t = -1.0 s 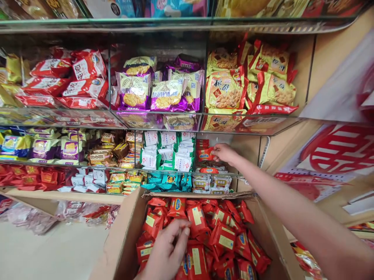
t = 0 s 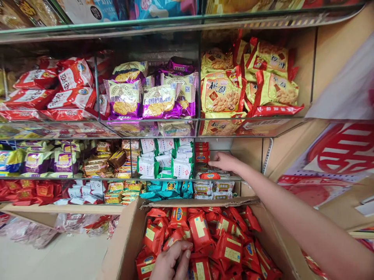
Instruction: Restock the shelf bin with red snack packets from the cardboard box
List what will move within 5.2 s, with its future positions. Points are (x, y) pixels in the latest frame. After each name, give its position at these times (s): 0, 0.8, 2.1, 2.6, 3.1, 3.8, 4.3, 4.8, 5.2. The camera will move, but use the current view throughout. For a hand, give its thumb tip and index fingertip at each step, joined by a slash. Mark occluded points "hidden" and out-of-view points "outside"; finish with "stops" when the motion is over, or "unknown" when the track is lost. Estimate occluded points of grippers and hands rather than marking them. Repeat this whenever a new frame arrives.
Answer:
red snack packet: hidden (214, 220) (235, 193) (205, 160) (204, 153) (205, 155) (205, 157) (204, 162) (204, 162)
red snack packet: (230, 250) (230, 250) (230, 250) (230, 250) (230, 250) (230, 250) (230, 250) (230, 250) outside
left hand: (188, 252)/(193, 251) (201, 201)/(208, 215) (180, 248)/(186, 241) (182, 278)/(190, 273) (184, 275)/(191, 271) (185, 277)/(194, 275) (185, 279)/(195, 278) (181, 279)/(190, 276) outside/(209, 249)
right hand: (207, 166)/(211, 163) (220, 210)/(216, 208) (232, 202)/(233, 188) (203, 167)/(207, 159) (201, 165)/(206, 147) (200, 163)/(208, 146) (200, 167)/(209, 146) (230, 261)/(217, 236) outside/(220, 248)

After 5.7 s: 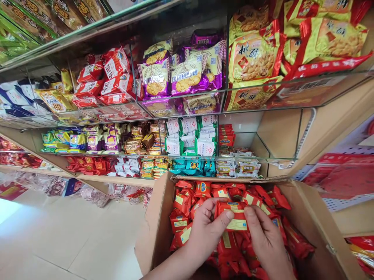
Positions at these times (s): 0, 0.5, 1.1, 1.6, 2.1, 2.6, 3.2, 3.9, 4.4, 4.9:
red snack packet: (234, 218) (231, 212) (239, 220) (218, 212) (224, 203) (224, 211) (227, 203) (246, 124) (238, 125) (240, 128)
left hand: (232, 211)/(229, 204) (215, 193)/(226, 199) (240, 233)/(235, 199) (235, 227)/(212, 185) (217, 197)/(217, 181) (214, 190)/(221, 189) (227, 200)/(217, 194) (195, 199)/(193, 187) unknown
right hand: (243, 211)/(240, 219) (251, 202)/(246, 208) (253, 212)/(252, 217) (236, 215)/(231, 203) (238, 209)/(237, 197) (240, 209)/(239, 211) (248, 207)/(247, 206) (247, 129)/(251, 126) (243, 118)/(244, 119) unknown

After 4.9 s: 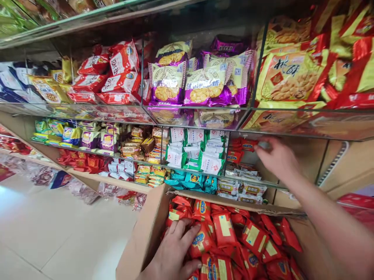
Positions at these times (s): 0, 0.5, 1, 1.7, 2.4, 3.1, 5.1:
red snack packet: (200, 240) (204, 248) (206, 258) (222, 265) (227, 269) (239, 268) (247, 144)
left hand: (195, 261)/(203, 229) (196, 266)/(208, 229) (210, 266)/(211, 230) (217, 248)/(209, 241) (212, 237)/(215, 235) (221, 234)/(215, 215) unknown

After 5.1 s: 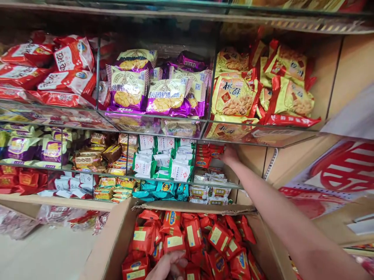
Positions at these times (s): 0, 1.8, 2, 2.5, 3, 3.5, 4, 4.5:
red snack packet: (216, 152) (219, 159) stops
red snack packet: hidden (187, 273) (199, 252) (202, 254) (202, 262) (202, 266) (207, 260) (206, 253)
right hand: (219, 155)/(223, 147) (201, 252)/(199, 246) (214, 242)/(212, 242) (217, 239)/(214, 245) (223, 244)/(220, 249) (224, 254)/(221, 253) (228, 245)/(225, 246) (229, 249)/(226, 246)

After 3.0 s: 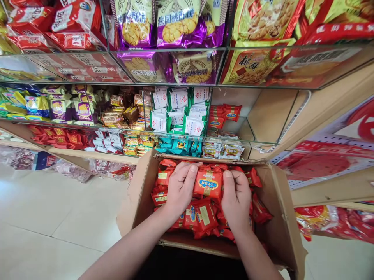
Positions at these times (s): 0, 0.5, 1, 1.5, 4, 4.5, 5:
red snack packet: (208, 184) (208, 187) (212, 184) (211, 181) (230, 111) stops
left hand: (195, 167)/(203, 163) (196, 170)/(197, 183) (202, 165)/(202, 178) (211, 179)/(208, 176) unknown
right hand: (227, 173)/(224, 178) (227, 180)/(225, 180) (231, 176)/(229, 178) (232, 179)/(229, 178) (223, 119)/(236, 101) (224, 120)/(236, 101) (228, 121)/(236, 103)

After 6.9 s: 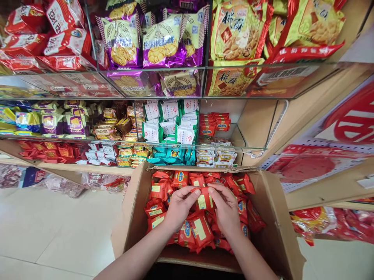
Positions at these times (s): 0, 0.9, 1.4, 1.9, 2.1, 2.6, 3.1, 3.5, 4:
red snack packet: (203, 196) (202, 196) (205, 197) (213, 198) (201, 190) (200, 199) (199, 191) (234, 121) (223, 127)
left hand: (201, 191)/(201, 191) (196, 182)/(198, 185) (194, 182)/(198, 183) (196, 189)/(190, 176) (196, 186)/(193, 174) (197, 185)/(200, 175) (197, 187)/(193, 180) (193, 195)/(192, 189) (187, 202)/(189, 203)
right hand: (211, 189)/(209, 187) (213, 189)/(215, 191) (220, 186)/(219, 192) (221, 192)/(222, 198) (195, 207)/(196, 209) (212, 190)/(209, 187) (202, 200)/(202, 188) (237, 126)/(236, 120) (224, 129)/(229, 120)

